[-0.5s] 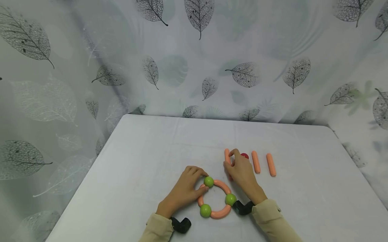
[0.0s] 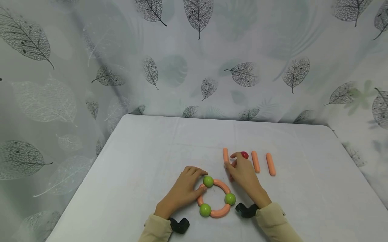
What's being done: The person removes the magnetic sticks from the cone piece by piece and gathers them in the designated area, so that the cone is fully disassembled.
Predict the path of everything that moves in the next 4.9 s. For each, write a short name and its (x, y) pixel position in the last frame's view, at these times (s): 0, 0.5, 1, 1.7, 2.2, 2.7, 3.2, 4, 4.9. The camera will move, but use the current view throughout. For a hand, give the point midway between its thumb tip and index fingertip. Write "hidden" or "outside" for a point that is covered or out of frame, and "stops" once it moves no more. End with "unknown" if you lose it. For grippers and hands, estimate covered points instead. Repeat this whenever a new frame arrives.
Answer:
green magnetic ball: (208, 182) (208, 182) (205, 184) (199, 193) (200, 193) (199, 193) (200, 193) (199, 192) (195, 188)
green magnetic ball: (230, 199) (230, 199) (228, 195) (225, 194) (224, 194) (225, 194) (225, 195) (226, 195) (239, 162)
green magnetic ball: (205, 210) (205, 210) (208, 214) (215, 222) (214, 222) (214, 222) (213, 222) (214, 222) (212, 214)
curved peach magnetic stick: (222, 185) (222, 185) (218, 185) (213, 188) (212, 188) (212, 188) (212, 188) (211, 188) (205, 182)
curved peach magnetic stick: (221, 213) (221, 213) (223, 212) (226, 214) (226, 214) (225, 214) (225, 216) (225, 215) (223, 202)
curved peach magnetic stick: (200, 195) (200, 195) (199, 200) (201, 214) (200, 214) (201, 214) (200, 215) (200, 215) (198, 209)
left hand: (209, 182) (211, 183) (207, 184) (212, 189) (213, 189) (213, 189) (212, 189) (212, 189) (206, 183)
right hand: (230, 162) (233, 178) (228, 191) (224, 194) (223, 195) (224, 196) (224, 197) (225, 197) (240, 164)

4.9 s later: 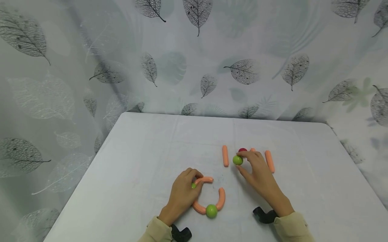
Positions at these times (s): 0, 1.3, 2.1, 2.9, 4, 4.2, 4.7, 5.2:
green magnetic ball: (238, 160) (232, 155) stops
left hand: (206, 181) (204, 178) (206, 180) (209, 208) stops
right hand: (239, 162) (233, 155) (231, 156) (221, 194) (219, 207) (219, 207) (220, 208) (228, 197)

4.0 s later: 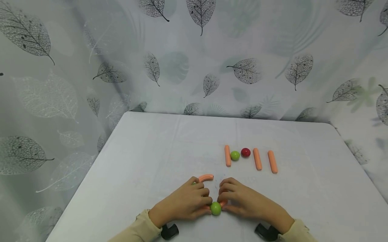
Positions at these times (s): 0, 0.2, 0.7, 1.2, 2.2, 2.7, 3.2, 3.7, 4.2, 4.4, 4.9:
green magnetic ball: (195, 184) (195, 184) (195, 184) (195, 184) (195, 183) (195, 183) (195, 184) (194, 182) (202, 188) (206, 190) (215, 197)
green magnetic ball: (216, 208) (216, 209) (216, 208) (216, 208) (216, 207) (216, 208) (216, 208) (218, 203) (222, 196) (222, 193) (215, 178)
curved peach magnetic stick: (206, 177) (206, 177) (206, 177) (205, 177) (205, 177) (205, 177) (205, 177) (205, 177) (213, 181) (221, 184) (229, 193)
curved peach magnetic stick: (224, 202) (224, 202) (225, 202) (230, 194) (270, 158) (282, 156) (284, 159) stops
curved peach magnetic stick: hidden hidden hidden hidden hidden hidden (204, 208) (207, 205) (209, 201) (211, 199) (210, 192)
left hand: (212, 209) (212, 209) (212, 209) (212, 208) (212, 208) (212, 209) (210, 209) (212, 205) (216, 204) (218, 202) (215, 190)
right hand: (222, 207) (222, 207) (222, 207) (231, 197) (267, 158) (279, 154) (280, 157) (281, 156) (276, 152) (264, 155) (238, 176)

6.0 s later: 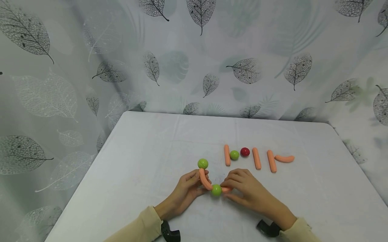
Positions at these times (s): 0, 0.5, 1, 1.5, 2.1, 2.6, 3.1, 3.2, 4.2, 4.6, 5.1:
green magnetic ball: (202, 164) (204, 163) (205, 164) (205, 165) (206, 164) (206, 165) (206, 165) (206, 165) (208, 166) (210, 164) (216, 155)
curved peach magnetic stick: (229, 190) (230, 188) (230, 191) (238, 184) (262, 176) (280, 170) (290, 169) (290, 169) (290, 172) stops
curved peach magnetic stick: (204, 180) (205, 179) (206, 180) (207, 181) (207, 182) (207, 182) (207, 182) (207, 182) (208, 183) (209, 181) (209, 171)
left hand: (207, 173) (209, 175) (210, 176) (210, 176) (211, 177) (211, 177) (211, 177) (211, 177) (212, 180) (214, 178) (216, 166)
right hand: (225, 193) (226, 192) (227, 193) (234, 188) (260, 179) (277, 172) (289, 169) (290, 169) (288, 172) (287, 167) (256, 164)

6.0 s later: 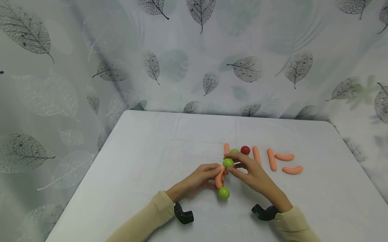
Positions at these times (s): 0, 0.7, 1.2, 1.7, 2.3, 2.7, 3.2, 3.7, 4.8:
green magnetic ball: (224, 193) (220, 195) (220, 195) (220, 196) (221, 194) (222, 190) (222, 185) (223, 176) (222, 173)
green magnetic ball: (228, 163) (230, 164) (233, 162) (240, 160) stops
curved peach magnetic stick: (219, 178) (217, 180) (217, 180) (217, 180) (217, 179) (218, 176) (215, 172) (214, 166) (212, 163)
left hand: (226, 172) (227, 174) (226, 174) (227, 175) (226, 173) (225, 170) (222, 165) (219, 161) (216, 157)
right hand: (228, 163) (229, 165) (233, 162) (240, 161) (242, 162) (242, 162) (240, 160) (232, 162) (221, 172)

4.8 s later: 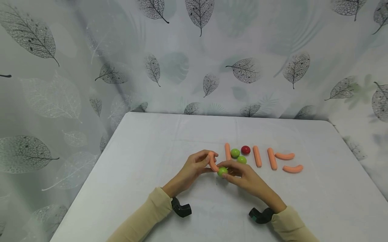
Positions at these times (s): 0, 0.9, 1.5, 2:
green magnetic ball: (222, 172) (237, 170) (252, 166) hidden
curved peach magnetic stick: (212, 163) (211, 169) (210, 176) hidden
left hand: (217, 157) (219, 171) (215, 178) unknown
right hand: (221, 171) (237, 170) (253, 166) unknown

